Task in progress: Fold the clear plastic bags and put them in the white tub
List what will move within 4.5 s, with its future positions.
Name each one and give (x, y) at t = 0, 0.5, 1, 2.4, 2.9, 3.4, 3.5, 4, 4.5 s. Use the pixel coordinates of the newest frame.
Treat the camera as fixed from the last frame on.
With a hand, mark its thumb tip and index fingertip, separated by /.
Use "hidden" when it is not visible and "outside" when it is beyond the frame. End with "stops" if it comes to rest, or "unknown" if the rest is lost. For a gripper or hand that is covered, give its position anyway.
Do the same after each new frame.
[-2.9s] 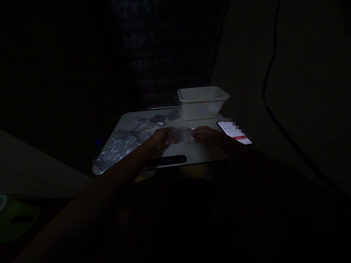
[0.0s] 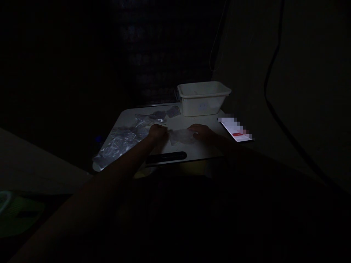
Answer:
clear plastic bag: (181, 136) (185, 135) (183, 135) (180, 137) (186, 140) (190, 137) (191, 136) (190, 137) (184, 141)
right hand: (194, 135)/(187, 130) (196, 136)/(190, 127) (188, 138)/(186, 128) (182, 142)/(179, 140) (191, 131)/(184, 134) unknown

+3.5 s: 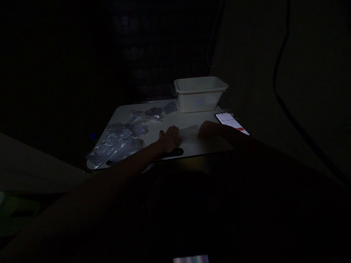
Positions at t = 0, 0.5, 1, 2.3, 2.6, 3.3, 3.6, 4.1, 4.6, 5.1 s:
clear plastic bag: (188, 132) (187, 134) (181, 138) (185, 138) (182, 136) (176, 124) (179, 121) (180, 125) (182, 131) (179, 136)
left hand: (180, 137)/(178, 129) (181, 141)/(177, 130) (181, 142)/(177, 130) (183, 144)/(177, 131) (178, 131)/(180, 130) (177, 121)/(175, 122) (175, 122)/(173, 125) (172, 123)/(174, 121) (171, 127)/(175, 125) (182, 139)/(180, 129)
right hand: (198, 136)/(202, 137) (197, 120)/(194, 120) (177, 139)/(176, 131) (192, 129)/(191, 130) (189, 125)/(188, 127) (180, 123)/(182, 124) (182, 122)/(185, 124) (186, 121)/(185, 119) (194, 122)/(188, 117) (178, 135)/(175, 128)

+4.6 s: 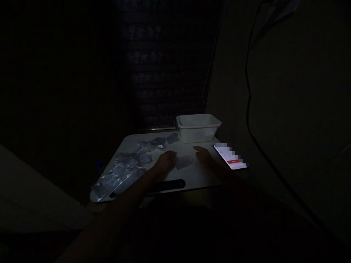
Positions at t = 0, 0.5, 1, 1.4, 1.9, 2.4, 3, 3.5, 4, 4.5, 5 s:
clear plastic bag: (184, 161) (182, 165) (182, 166) (181, 163) (182, 162) (181, 155) (210, 128) (213, 130) (206, 132) (200, 134) hidden
left hand: (174, 157)/(178, 155) (184, 169)/(182, 158) (185, 169)/(182, 159) (174, 156)/(174, 161) (175, 157)/(175, 158) (174, 152)/(174, 154) (186, 133)/(187, 127) (185, 147)/(187, 145) (184, 149)/(185, 148) (185, 143)/(187, 142) (178, 141)/(182, 132)
right hand: (195, 153)/(189, 148) (180, 165)/(178, 158) (180, 166)/(178, 159) (184, 157)/(182, 156) (183, 155)/(182, 156) (183, 152)/(187, 153) (216, 127)/(216, 128) (217, 123)/(217, 123) unknown

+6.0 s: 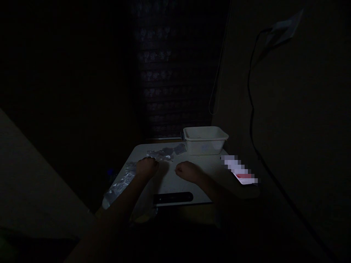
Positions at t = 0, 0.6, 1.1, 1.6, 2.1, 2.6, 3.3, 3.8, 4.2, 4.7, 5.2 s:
clear plastic bag: (149, 167) (149, 167) (161, 173) (186, 161) (192, 164) (185, 164) (190, 162) (188, 166) (190, 161) (194, 153) (190, 173)
left hand: (158, 163)/(153, 166) (155, 160)/(153, 163) (161, 163)/(164, 162) (178, 163)/(176, 166) (177, 162)/(177, 155) (174, 163)/(175, 158) (178, 155)/(178, 156) (176, 152)/(176, 155) (177, 147)/(177, 149) (179, 165)/(180, 166) (177, 165)/(179, 169)
right hand: (176, 172)/(177, 174) (163, 178)/(164, 183) (168, 174)/(168, 175) (199, 151)/(197, 151) (212, 150)/(212, 147) (191, 178)/(185, 159) unknown

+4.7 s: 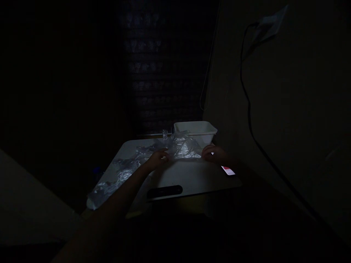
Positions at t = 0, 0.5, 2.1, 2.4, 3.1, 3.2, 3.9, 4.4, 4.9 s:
clear plastic bag: (184, 147) (180, 167) (181, 165) (181, 165) (179, 168) (180, 167) (184, 164) (185, 166) (182, 167)
left hand: (170, 160)/(171, 161) (168, 160)/(169, 164) (196, 191)/(190, 178) (196, 190)/(190, 178) (198, 190)/(195, 177) (198, 190)/(195, 177) (194, 184)/(192, 173) (204, 198)/(205, 193) (206, 199)/(204, 197)
right hand: (203, 158)/(202, 159) (198, 170)/(196, 173) (192, 154)/(191, 156) (199, 146)/(197, 145) (182, 155)/(179, 157) (180, 160)/(178, 163) (206, 158)/(204, 159) unknown

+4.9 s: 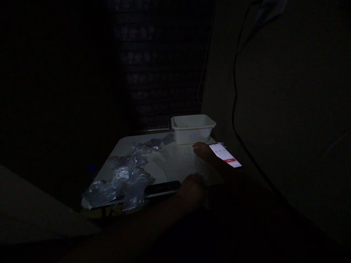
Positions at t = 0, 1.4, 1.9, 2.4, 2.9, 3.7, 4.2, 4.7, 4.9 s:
clear plastic bag: (180, 162) (178, 161) (178, 161) (179, 161) (179, 161) (178, 162) (178, 162) (172, 162) (172, 162)
left hand: (204, 194)/(201, 191) (185, 171)/(185, 162) (186, 171)/(184, 161) (186, 172)/(188, 163) (187, 171)/(190, 163) (156, 161)/(152, 162) (163, 157)/(160, 162) (161, 157)/(159, 150) (164, 155)/(163, 150)
right hand: (195, 150)/(192, 148) (192, 162)/(192, 152) (188, 162)/(188, 153) (191, 167)/(191, 155) (192, 175)/(190, 157) (191, 168)/(186, 160) (191, 168)/(186, 160) (170, 172)/(167, 165) (171, 171)/(168, 165)

